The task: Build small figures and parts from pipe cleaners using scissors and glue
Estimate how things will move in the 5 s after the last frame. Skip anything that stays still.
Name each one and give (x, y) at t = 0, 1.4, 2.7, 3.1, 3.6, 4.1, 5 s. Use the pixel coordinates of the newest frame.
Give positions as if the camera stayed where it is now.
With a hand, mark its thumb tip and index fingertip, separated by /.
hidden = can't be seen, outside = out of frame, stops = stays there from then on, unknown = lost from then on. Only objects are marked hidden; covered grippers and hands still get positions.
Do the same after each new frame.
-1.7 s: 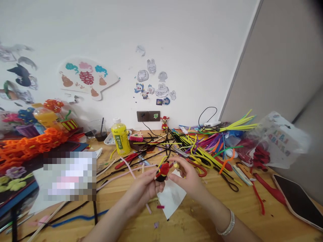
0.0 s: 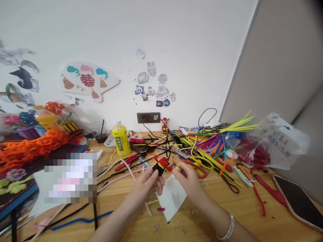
red and black pipe cleaner figure: (161, 166) (168, 174) (169, 179) (161, 168) (163, 168) stops
yellow lighter: (177, 167) (180, 166) (178, 166) (175, 173) (178, 169) (178, 175) (180, 178)
left hand: (161, 171)/(160, 178) (168, 182)/(165, 172) (168, 180)/(167, 174) (161, 171)/(156, 172) (164, 174)/(160, 179) (164, 174)/(160, 182) (165, 176)/(163, 185)
right hand: (173, 169)/(175, 174) (172, 168)/(173, 171) (172, 167)/(172, 169) (167, 173)/(168, 176) (170, 169)/(172, 173) (171, 170)/(172, 180) (170, 173)/(172, 183)

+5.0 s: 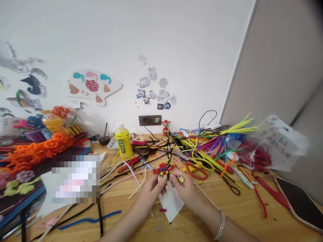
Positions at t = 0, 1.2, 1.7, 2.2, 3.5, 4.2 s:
red and black pipe cleaner figure: (164, 171) (162, 178) (168, 173) (166, 176) (167, 182) (170, 186)
yellow lighter: (181, 179) (176, 178) (182, 166) (181, 168) (178, 170) (180, 172)
left hand: (166, 177)/(165, 186) (159, 173)/(160, 170) (164, 178)/(163, 171) (165, 183)/(165, 175) (168, 190)/(162, 194) (166, 194)/(163, 194)
right hand: (171, 175)/(173, 184) (167, 177)/(169, 185) (175, 166)/(172, 169) (173, 168)/(171, 168) (171, 172)/(169, 178) (171, 176)/(170, 184)

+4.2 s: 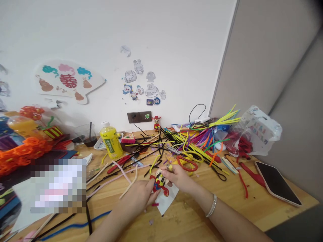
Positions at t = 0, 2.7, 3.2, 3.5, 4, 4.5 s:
red and black pipe cleaner figure: (161, 182) hidden (110, 156) (113, 158) (108, 155) (128, 153)
yellow lighter: (170, 167) (151, 189) (151, 189) (151, 189) (150, 190) (155, 186)
right hand: (162, 171)/(161, 180) (159, 187)/(152, 186) (158, 187)/(153, 186) (158, 188)/(153, 187) (161, 189)/(154, 187) (157, 179)/(153, 175)

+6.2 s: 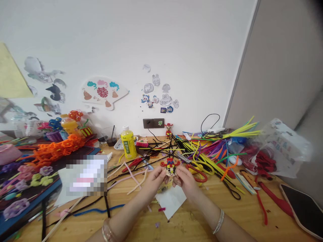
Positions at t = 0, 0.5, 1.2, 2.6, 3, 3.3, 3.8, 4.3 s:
red and black pipe cleaner figure: (171, 166) (169, 165) (169, 168) hidden (125, 158) stops
short pale pink pipe cleaner: hidden hidden hidden (169, 175) (171, 176) (172, 174) (176, 168) (179, 165)
left hand: (166, 170)/(166, 178) (167, 169)/(164, 174) (168, 171)/(166, 171) unknown
right hand: (177, 170)/(178, 177) (175, 167)/(177, 169) (175, 169)/(176, 171) (168, 183)/(167, 180) (171, 181)/(169, 180) (172, 180)/(170, 178) (177, 171)/(176, 170) (178, 169)/(178, 169)

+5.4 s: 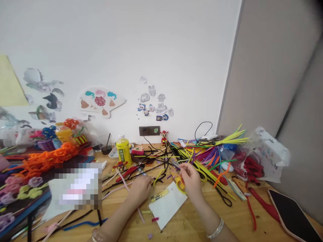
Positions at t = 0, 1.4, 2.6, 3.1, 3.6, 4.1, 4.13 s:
bunch of yellow pipe cleaners: (205, 169) (198, 165) (199, 163) (202, 157) (212, 150) (217, 146) (217, 146)
left hand: (149, 182)/(152, 187) (151, 183)/(153, 187) (146, 180)/(148, 185) (143, 179)/(145, 183) stops
right hand: (182, 169)/(180, 168) (205, 170)/(204, 168) (208, 167)/(207, 167) (212, 161)/(210, 160) (225, 157)/(223, 155) (230, 157)/(228, 154) (230, 157)/(228, 154)

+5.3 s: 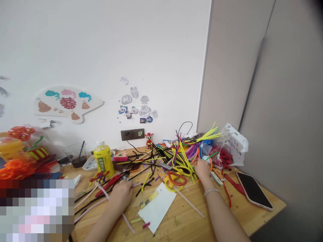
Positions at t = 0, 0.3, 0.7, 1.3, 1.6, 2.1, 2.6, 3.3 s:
bunch of purple pipe cleaners: (192, 152) (192, 152) (192, 152) (192, 152) (193, 149) (197, 149) (197, 148) (194, 152)
right hand: (199, 164)/(198, 162) (206, 163)/(204, 161) (198, 158)/(196, 157) (195, 156)/(193, 155) (194, 157)/(189, 153) (192, 156)/(194, 157) (196, 153)/(196, 152) (196, 153)/(196, 152)

